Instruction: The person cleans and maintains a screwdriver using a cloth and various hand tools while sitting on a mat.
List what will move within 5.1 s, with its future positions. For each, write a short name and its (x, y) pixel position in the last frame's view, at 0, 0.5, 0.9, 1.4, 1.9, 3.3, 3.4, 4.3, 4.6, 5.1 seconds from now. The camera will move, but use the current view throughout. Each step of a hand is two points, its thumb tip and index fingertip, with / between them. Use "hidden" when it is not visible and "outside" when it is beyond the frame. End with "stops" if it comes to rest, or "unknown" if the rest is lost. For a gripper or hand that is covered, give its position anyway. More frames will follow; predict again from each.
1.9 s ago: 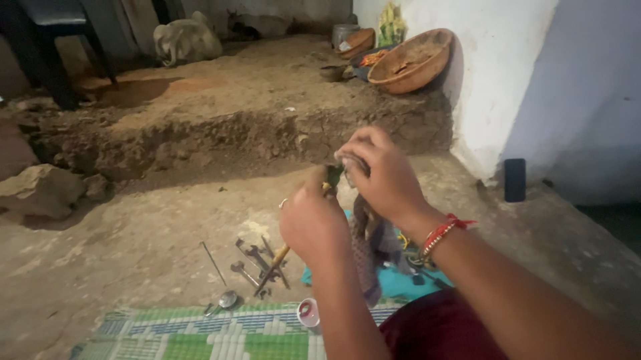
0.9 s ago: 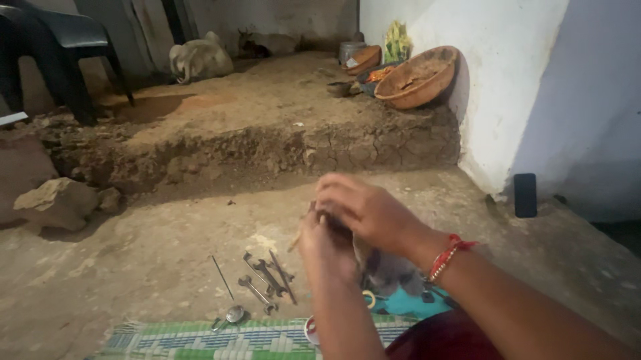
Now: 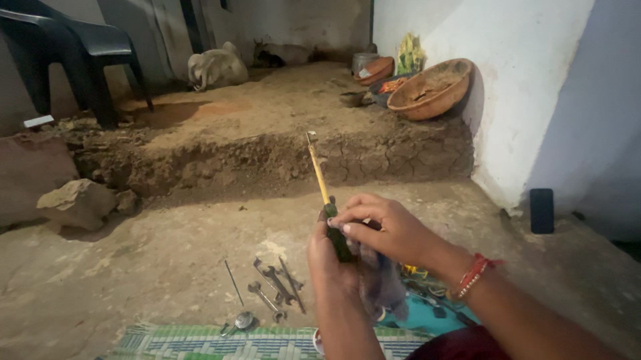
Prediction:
screwdriver with green handle and yellow shaft: (327, 200) (328, 202) (326, 203) (319, 208) (332, 201) (331, 199) (339, 198) (345, 197) (328, 200) (343, 195)
grey patterned cloth rag: (382, 280) (386, 282) (379, 281) (384, 290) (386, 276) (390, 284) (392, 275) (389, 270) (390, 296) (390, 269)
left hand: (323, 206)/(342, 202) (324, 217)/(341, 212) (325, 214)/(341, 211) (317, 218)/(328, 213) (331, 216)/(342, 210) (332, 211)/(337, 209) (337, 209)/(343, 209) (338, 210)/(354, 210) (323, 216)/(338, 212) (336, 216)/(350, 201)
right hand: (349, 233)/(336, 226) (350, 245)/(339, 238) (346, 237)/(341, 223) (354, 260)/(347, 252) (357, 233)/(350, 227) (360, 233)/(355, 227) (363, 225)/(358, 219) (360, 229)/(356, 223) (360, 264)/(353, 257) (360, 226)/(355, 220)

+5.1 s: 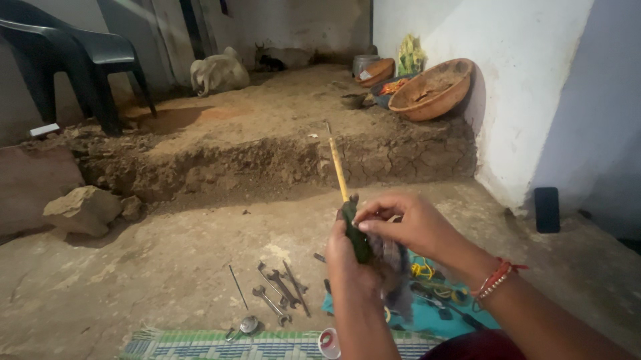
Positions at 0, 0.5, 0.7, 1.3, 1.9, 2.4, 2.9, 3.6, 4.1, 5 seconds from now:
screwdriver with green handle and yellow shaft: (346, 198) (339, 196) (346, 198) (346, 194) (330, 203) (333, 201) (333, 202) (345, 197) (337, 200) (338, 206)
grey patterned cloth rag: (394, 272) (393, 284) (394, 274) (393, 276) (392, 290) (393, 286) (395, 286) (397, 277) (394, 287) (398, 287)
left hand: (339, 218)/(352, 204) (335, 214)/(350, 199) (336, 214)/(360, 202) (337, 208)/(359, 196) (326, 221)/(344, 202) (327, 221)/(342, 201) (330, 218)/(357, 198) (337, 213)/(356, 202) (336, 213)/(358, 197) (341, 217)/(358, 200)
right hand: (363, 229)/(358, 222) (358, 237)/(355, 229) (360, 233)/(357, 228) (361, 221)/(358, 217) (358, 244)/(355, 238) (361, 247)/(357, 242) (363, 251)/(358, 247) (363, 224)/(360, 219) (357, 239)/(355, 234) (360, 241)/(358, 235)

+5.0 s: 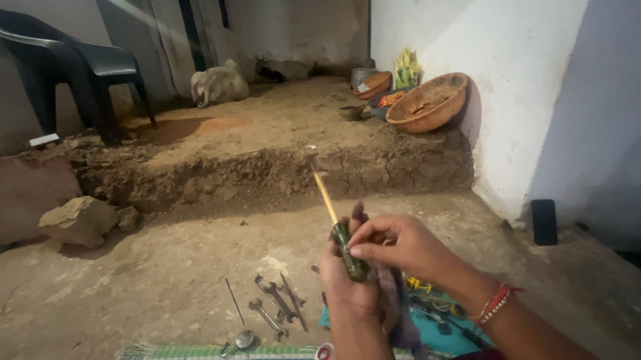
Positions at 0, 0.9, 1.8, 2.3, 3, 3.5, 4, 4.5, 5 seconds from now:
screwdriver with green handle and yellow shaft: (335, 220) (333, 260) (324, 259) (324, 267) (328, 256) (331, 260) (332, 227) (351, 223) (344, 225)
grey patterned cloth rag: (395, 303) (387, 306) (388, 280) (383, 306) (384, 315) (386, 314) (390, 284) (393, 299) (390, 306)
left hand: (337, 231)/(355, 214) (347, 264)/(354, 251) (328, 249)/(339, 242) (336, 265)/(349, 256) (330, 248)/(342, 242) (331, 247)/(341, 246) (327, 233)/(344, 220) (308, 231)/(365, 217) (306, 234)/(361, 224)
right hand: (356, 256)/(354, 249) (348, 266)/(340, 256) (375, 220)/(359, 222) (369, 288)/(334, 292) (360, 272)/(346, 261) (366, 277)/(344, 260) (379, 233)/(376, 216) (358, 239)/(357, 229) (358, 254)/(356, 245)

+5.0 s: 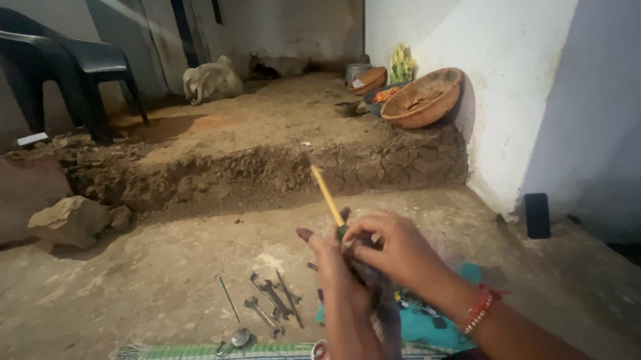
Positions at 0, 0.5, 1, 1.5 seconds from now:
grey patterned cloth rag: (386, 305) (393, 297) (385, 285) (386, 294)
left hand: (300, 232)/(357, 221) (327, 222)/(364, 213) (336, 233)/(342, 210) (324, 224)/(341, 209)
right hand: (353, 252)/(351, 243) (351, 229)/(350, 220) (362, 238)/(357, 227) (359, 246)/(349, 235)

